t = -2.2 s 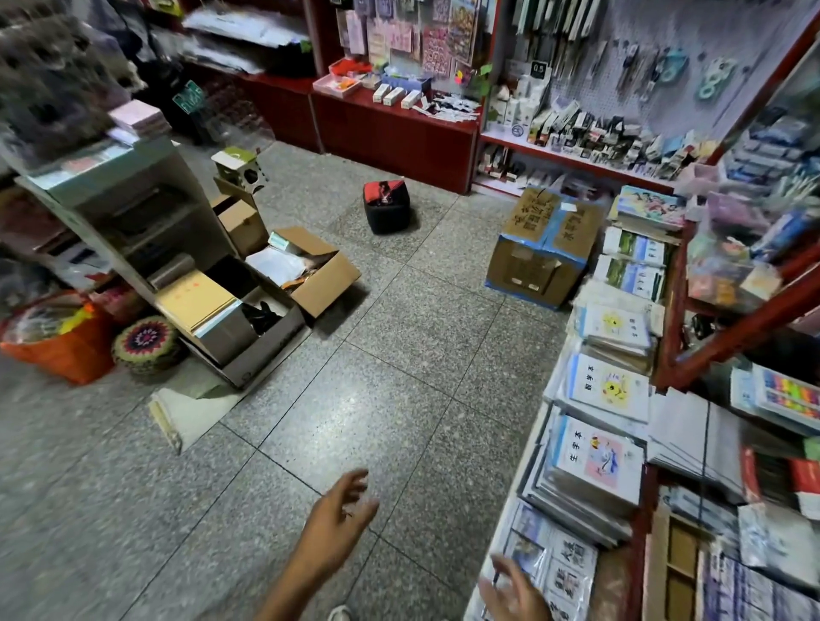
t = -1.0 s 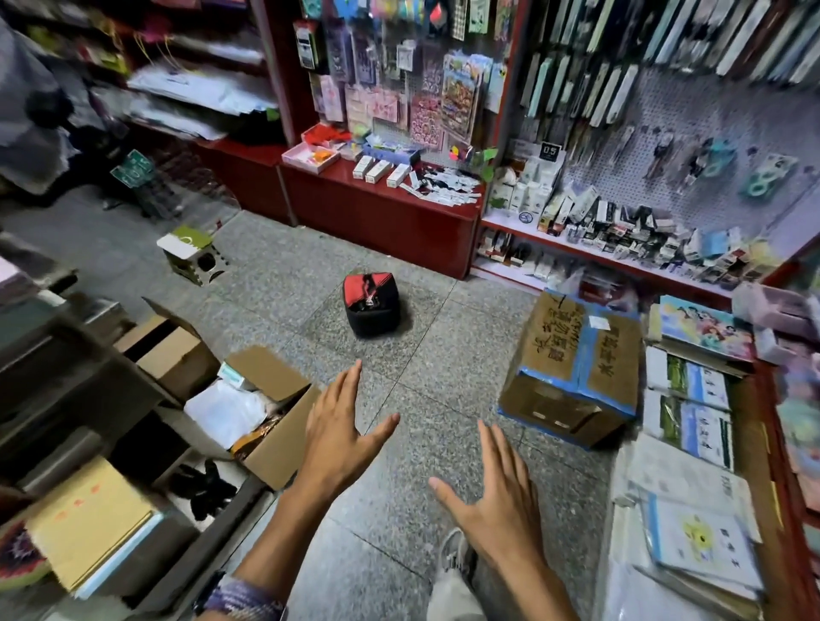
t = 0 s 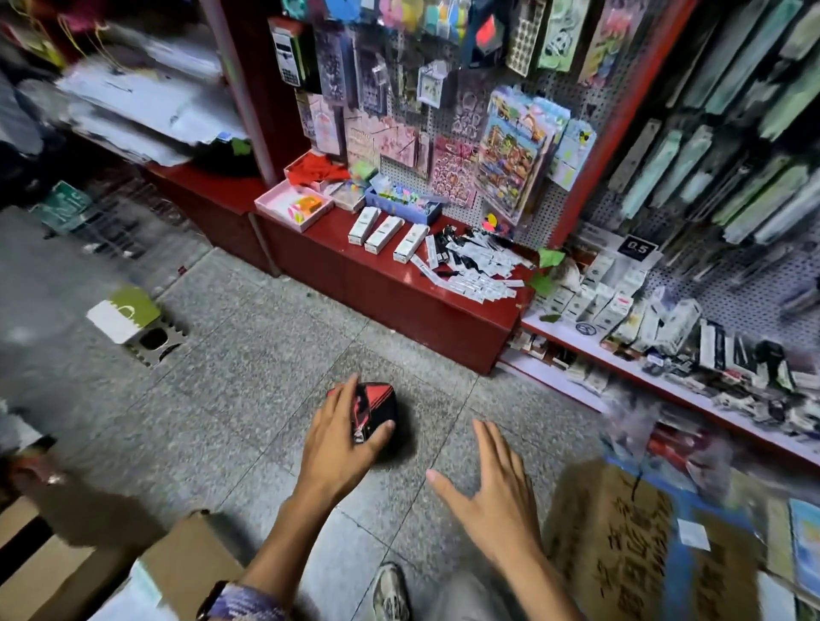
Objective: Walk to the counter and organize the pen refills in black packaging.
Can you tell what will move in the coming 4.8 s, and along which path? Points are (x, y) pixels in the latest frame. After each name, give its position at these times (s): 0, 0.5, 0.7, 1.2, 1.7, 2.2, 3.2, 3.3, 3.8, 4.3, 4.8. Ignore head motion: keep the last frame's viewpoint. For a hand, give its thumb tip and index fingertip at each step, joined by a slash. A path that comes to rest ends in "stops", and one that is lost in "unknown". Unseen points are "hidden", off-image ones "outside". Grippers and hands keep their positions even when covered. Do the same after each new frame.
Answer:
bunch of black-packaged pen refills: (445, 251) (445, 251) (445, 251) (445, 251) (445, 251) (445, 251) (445, 251) (445, 251) (452, 241) (435, 235) (439, 233)
left hand: (389, 420)/(354, 371) (410, 250)/(385, 228) (414, 221)/(393, 203) (432, 201)/(432, 190) (441, 263)/(443, 254) (439, 267)/(444, 255) (435, 269)/(438, 259) (435, 266)/(437, 258) (446, 238)/(442, 245) (439, 232)/(437, 236) (442, 243)/(439, 241)
right hand: (431, 470)/(479, 409) (439, 253)/(464, 243) (445, 215)/(467, 215) (426, 197)/(455, 208) (438, 274)/(456, 265) (441, 277)/(453, 271) (439, 256)/(450, 252) (441, 255)/(450, 253) (448, 250)/(447, 252) (450, 253)/(456, 253) (465, 247)/(461, 251)

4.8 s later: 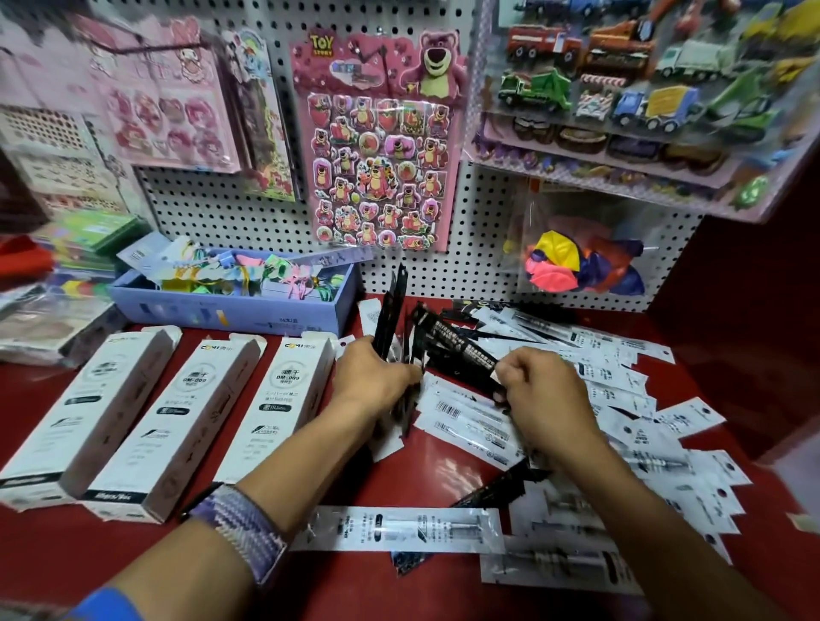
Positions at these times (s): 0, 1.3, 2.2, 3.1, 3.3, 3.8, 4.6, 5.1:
bunch of black-packaged pen refills: (384, 339) (388, 349) (406, 333) (415, 328) (425, 377) (435, 351) (481, 347) (484, 352)
left hand: (416, 371)/(403, 366) (426, 341)/(417, 349) (448, 339)/(450, 332) (481, 378)/(467, 358) (472, 398)/(458, 364) (486, 389)/(476, 371) (481, 382)/(498, 377) (474, 388)/(492, 374)
right hand: (505, 360)/(496, 376) (512, 377)/(506, 376) (451, 355)/(445, 328) (467, 345)/(457, 317) (477, 392)/(456, 312) (494, 404)/(448, 316) (469, 340)/(456, 349) (464, 344)/(451, 343)

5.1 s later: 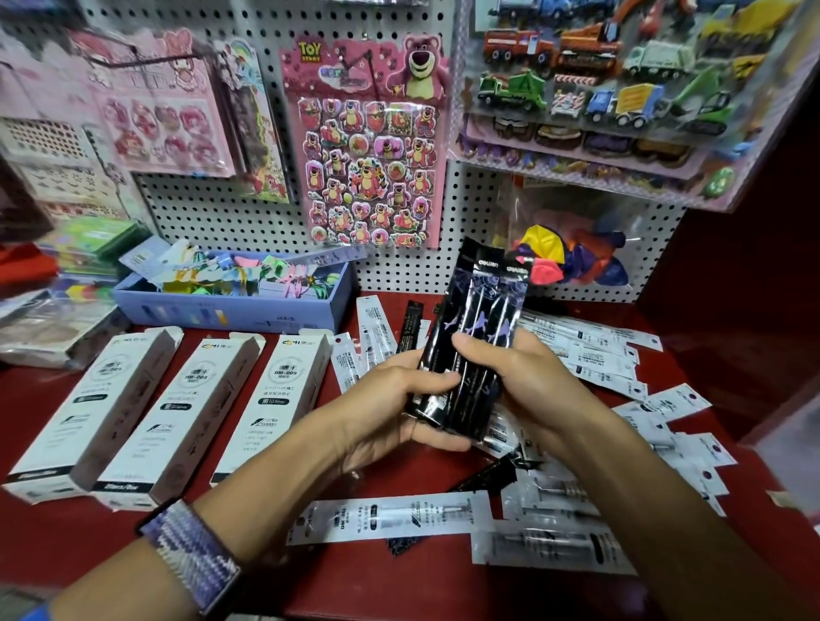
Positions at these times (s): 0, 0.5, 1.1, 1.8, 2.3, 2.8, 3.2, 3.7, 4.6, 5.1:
bunch of black-packaged pen refills: (471, 343) (408, 317) (376, 305) (373, 310) (290, 288) (429, 292) (440, 324) (441, 377) (473, 319) (470, 335)
left hand: (461, 377)/(479, 363) (435, 343)/(444, 332) (425, 322)/(429, 316) (411, 303)/(430, 315) (324, 271)/(353, 276) (472, 352)/(465, 352) (491, 395)/(483, 386) (478, 429)/(491, 385) (491, 428)/(479, 410) (479, 446)/(467, 428)
right hand: (452, 335)/(440, 334) (437, 352)/(446, 369) (408, 378)/(406, 383) (417, 370)/(417, 356) (501, 353)/(487, 344) (496, 314)/(483, 297) (471, 320)/(484, 275) (457, 405)/(424, 322) (463, 331)/(448, 306) (451, 346)/(443, 332)

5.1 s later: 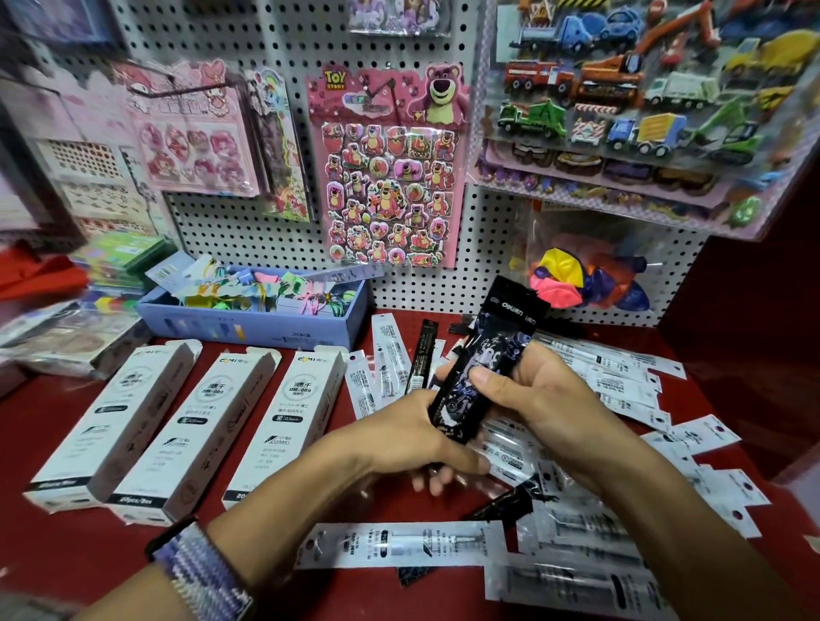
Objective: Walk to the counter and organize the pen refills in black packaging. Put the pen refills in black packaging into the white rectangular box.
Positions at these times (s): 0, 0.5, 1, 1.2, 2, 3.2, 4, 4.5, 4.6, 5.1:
white rectangular box: (290, 425) (293, 427) (375, 367) (391, 366) (312, 388) (275, 420) stops
bunch of black-packaged pen refills: (487, 359) (523, 349) (535, 317) (482, 327) hidden hidden hidden hidden hidden hidden
bunch of black-packaged pen refills: (515, 402) (515, 402) (515, 402) (515, 402) (515, 402) (511, 390) (523, 347) (450, 311) (446, 312) (443, 311)
left hand: (494, 474)/(482, 455) (335, 398)/(325, 336) (404, 399)/(419, 296) (411, 400)/(427, 291) (355, 380)/(328, 348) (436, 371)/(430, 367) (517, 383)/(504, 348) (430, 363)/(450, 354) stops
right hand: (467, 370)/(459, 355) (528, 332)/(539, 341) (517, 314)/(531, 318) (465, 325)/(461, 322) (529, 370)/(518, 370) (544, 368)/(543, 365) (556, 335)/(547, 311) (524, 399)/(525, 377) (522, 394)/(524, 374) (556, 379)/(535, 356)

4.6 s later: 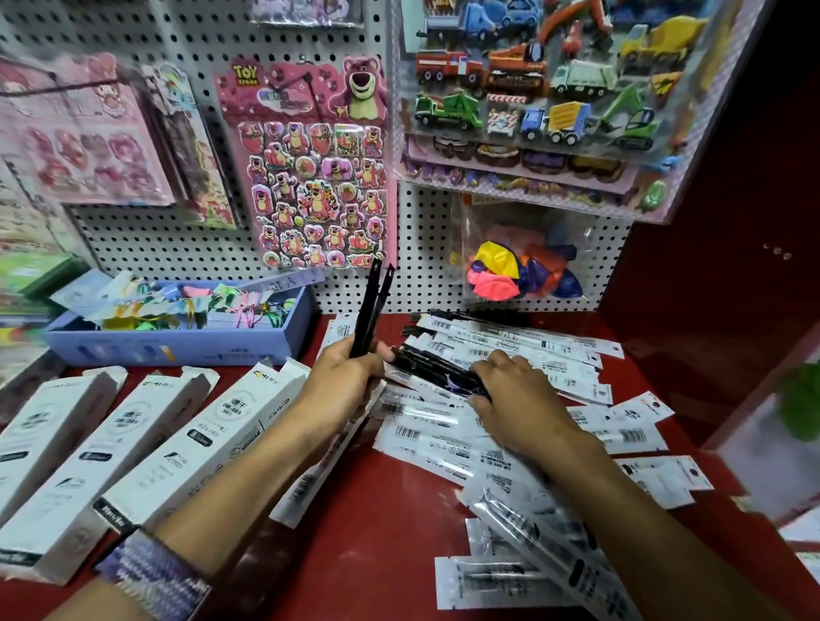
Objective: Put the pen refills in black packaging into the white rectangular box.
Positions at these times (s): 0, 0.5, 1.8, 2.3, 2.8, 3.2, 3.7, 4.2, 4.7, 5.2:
white rectangular box: (208, 443) (208, 443) (208, 443) (208, 443) (208, 443) (208, 443) (208, 443) (208, 443) (208, 443) (180, 452)
bunch of black-packaged pen refills: (369, 318) (363, 317) (371, 372) (347, 417) (320, 387) (338, 400) (331, 421) (341, 445) (383, 377) (446, 359)
white-packaged pen refill: (547, 548) (547, 548) (575, 575) hidden hidden hidden hidden hidden hidden hidden
left hand: (373, 365)/(391, 358) (371, 364)/(388, 358) (398, 384)/(400, 379) (406, 410)/(421, 422) (388, 383)/(400, 392) (401, 416)/(407, 380) (424, 437)/(408, 401) (429, 453)/(417, 430) (429, 434)/(418, 421) (324, 409)/(321, 362)
right hand: (470, 389)/(471, 369) (500, 371)/(480, 350) (508, 562)/(495, 523) (430, 352)/(416, 354) (495, 309)/(481, 314) (398, 377)/(404, 363) (411, 381)/(402, 371) (392, 412)/(371, 368) (402, 386)/(399, 363) (468, 327)/(467, 323)

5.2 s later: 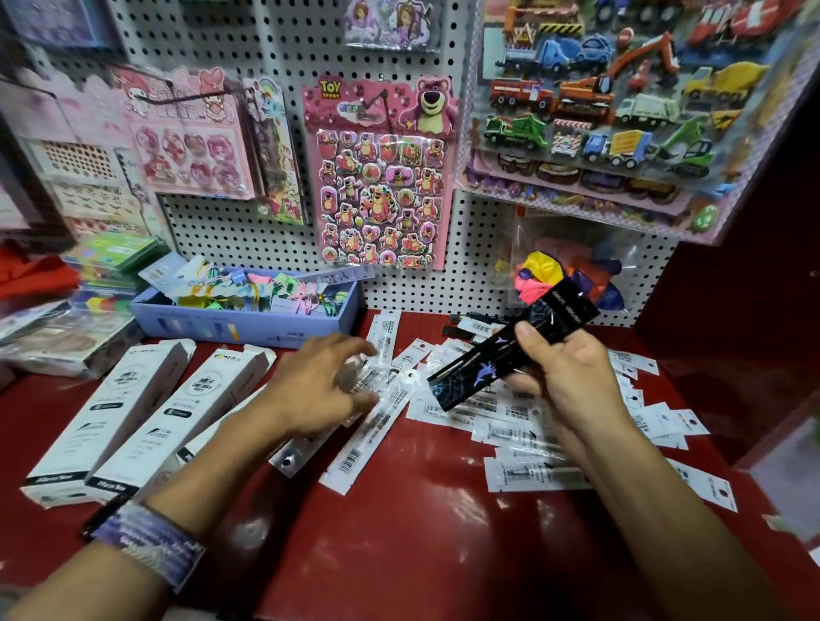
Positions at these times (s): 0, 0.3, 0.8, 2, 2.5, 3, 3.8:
white rectangular box: (250, 416) (312, 378) (388, 329) (406, 338) (407, 344) (410, 339) (402, 343)
bunch of black-packaged pen refills: (512, 346) (512, 337) (538, 301) (555, 302) (547, 304) (552, 304) (528, 304)
left hand: (376, 392)/(373, 350) (339, 380)/(340, 336) (399, 360)/(415, 297) (417, 377)/(435, 343) (430, 381)/(436, 346) (429, 379)/(438, 347) (428, 378)/(421, 361)
right hand: (517, 327)/(515, 324) (529, 317)/(518, 323) (573, 284)/(546, 284) (580, 290)/(575, 300) (570, 291)/(570, 300) (574, 288)/(571, 295) (516, 294)/(531, 319)

